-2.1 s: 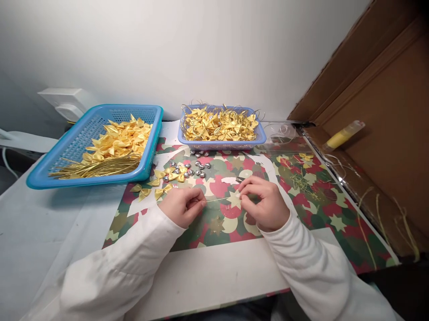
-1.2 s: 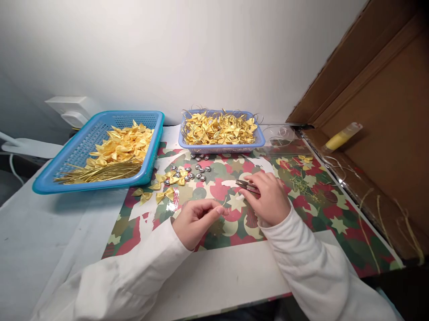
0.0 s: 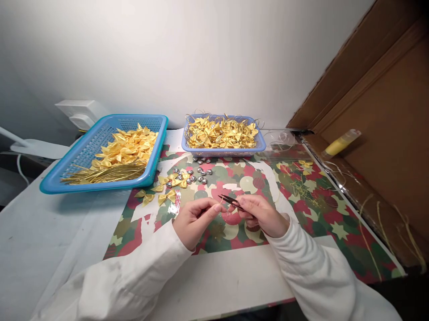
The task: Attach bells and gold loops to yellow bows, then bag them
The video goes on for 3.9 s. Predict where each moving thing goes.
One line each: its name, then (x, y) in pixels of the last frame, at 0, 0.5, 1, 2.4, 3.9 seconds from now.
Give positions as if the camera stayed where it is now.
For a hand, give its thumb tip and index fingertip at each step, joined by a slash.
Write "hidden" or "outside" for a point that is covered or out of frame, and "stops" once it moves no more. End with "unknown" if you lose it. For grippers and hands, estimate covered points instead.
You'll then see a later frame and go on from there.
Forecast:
pink thread snips: (234, 202) (239, 190) (244, 192) stops
thin gold wire: (222, 201) (214, 197) hidden (223, 214) (223, 214)
left hand: (222, 205)/(225, 215) (212, 197)/(215, 208) (239, 261)/(244, 264) (221, 216)/(206, 214) (215, 218)/(219, 201)
right hand: (239, 197)/(229, 213) (241, 192)/(239, 188) (220, 219)/(217, 230) (230, 215)/(233, 220) (234, 218)/(226, 224)

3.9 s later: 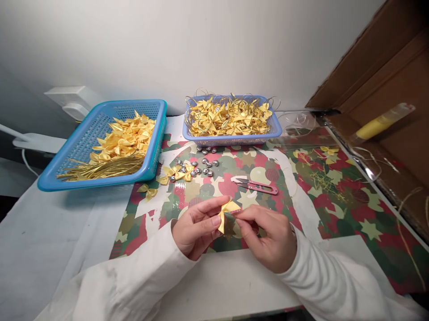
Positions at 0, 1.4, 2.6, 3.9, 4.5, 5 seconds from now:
yellow ribbon bow: (225, 213) (225, 213) (223, 216) (225, 220) (224, 224) (226, 226)
left hand: (223, 221)/(227, 199) (223, 222)/(227, 199) (220, 223)/(220, 207) (223, 226)/(228, 209) (224, 231)/(227, 211) (225, 230)/(228, 213)
right hand: (245, 218)/(236, 226) (246, 218)/(236, 226) (244, 222)/(236, 229) (244, 224)/(235, 233) (234, 228)/(232, 236) (233, 225)/(236, 237)

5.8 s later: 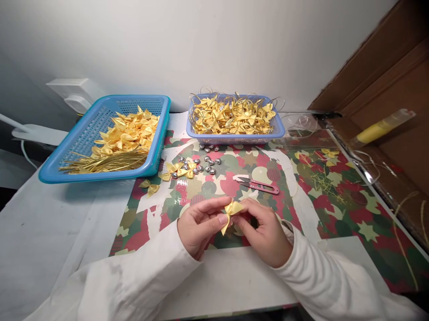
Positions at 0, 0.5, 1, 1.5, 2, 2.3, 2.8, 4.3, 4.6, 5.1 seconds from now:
small silver bell: (207, 169) (207, 169) (207, 169) (214, 179) (222, 192) (228, 201) (231, 207) (240, 220) stops
left hand: (229, 218)/(231, 201) (235, 220)/(236, 205) (229, 217)/(240, 206) (213, 194)/(213, 172) (212, 189)/(214, 190) (228, 205)/(221, 194) (231, 212)/(221, 198) (232, 212)/(229, 214) (233, 215)/(227, 217) (231, 215)/(226, 222)
right hand: (233, 215)/(232, 221) (234, 215)/(228, 219) (244, 216)/(238, 223) (253, 212)/(247, 216) (240, 206)/(234, 207) (237, 213)/(236, 213) (239, 213)/(241, 213) (244, 218)/(256, 235) stops

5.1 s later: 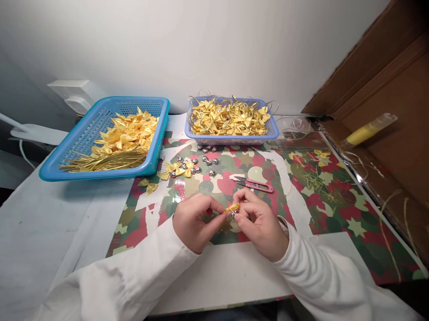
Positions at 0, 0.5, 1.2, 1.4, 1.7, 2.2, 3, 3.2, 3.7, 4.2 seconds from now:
small silver bell: (233, 215) (231, 215) (227, 216) (230, 221) hidden hidden hidden (232, 223) (228, 223) (224, 223)
left hand: (227, 212)/(222, 218) (224, 217)/(230, 223) (224, 210)/(221, 212) (227, 205)/(223, 215) (226, 202)/(221, 212) (232, 210)/(223, 214) (225, 212)/(222, 214) (222, 214)/(222, 219) (226, 222)/(232, 227) (217, 221)/(219, 222)
right hand: (236, 216)/(251, 227) (234, 218)/(247, 229) (237, 213)/(243, 229) (239, 203)/(243, 221) (240, 198)/(243, 217) (236, 210)/(250, 230) (233, 213)/(249, 229) (233, 214)/(247, 229) (233, 214)/(244, 229) (229, 235)/(239, 210)

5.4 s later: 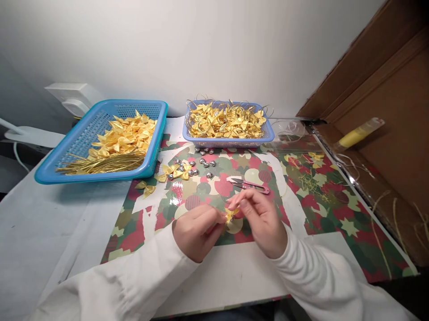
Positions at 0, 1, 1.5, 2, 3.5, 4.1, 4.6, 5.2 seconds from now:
thin gold wire: hidden hidden (231, 208) hidden hidden (221, 204) stops
yellow ribbon bow: (231, 214) (224, 210) (224, 228) hidden (219, 243) (221, 228) (222, 225) (221, 222)
small silver bell: hidden (224, 216) hidden hidden hidden (224, 235) (224, 231) (223, 228)
left hand: (219, 221)/(224, 228) (224, 213)/(223, 211) (209, 224)/(217, 233) (217, 226)/(221, 238) (162, 156)/(155, 168) (199, 198)/(188, 205) (205, 212)/(202, 215) (208, 205)/(201, 211)
right hand: (241, 198)/(236, 206) (234, 215)/(227, 220) (242, 181)/(237, 181) (217, 173)/(221, 177) (185, 193)/(191, 172) (243, 183)/(238, 191) (231, 194)/(222, 197) (222, 195)/(222, 190)

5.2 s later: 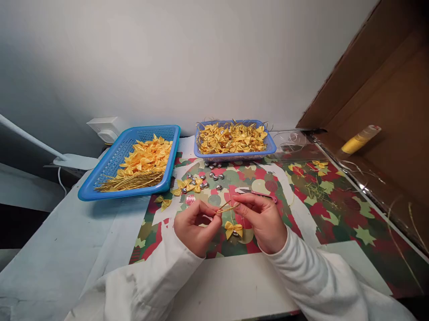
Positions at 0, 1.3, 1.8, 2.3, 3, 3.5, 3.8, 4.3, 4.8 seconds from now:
thin gold wire: (231, 212) (228, 202) (227, 202) (227, 202) (228, 203) (228, 203) (229, 204) (230, 205) (228, 201)
yellow ribbon bow: (233, 229) (232, 228) (231, 227) (231, 228) (231, 226) (230, 227) (231, 226) (236, 227) (232, 215)
gold cord loop: (226, 207) (226, 222) (225, 222) (226, 224) (228, 227) (229, 228) (230, 229) (236, 225) (235, 224)
left hand: (221, 214)/(214, 220) (226, 219)/(230, 219) (224, 216)/(226, 219) (225, 217)/(228, 222) (226, 221)/(225, 227) (228, 221)/(228, 225) (228, 223)/(228, 228) (229, 228)/(227, 228) (232, 219)/(226, 214)
right hand: (233, 204)/(232, 199) (230, 214)/(230, 212) (231, 214)/(233, 212) (230, 215)/(230, 215) (236, 218)/(235, 225) (234, 219)/(232, 222) (237, 219)/(238, 226) (243, 221)/(243, 228) (242, 218)/(240, 224)

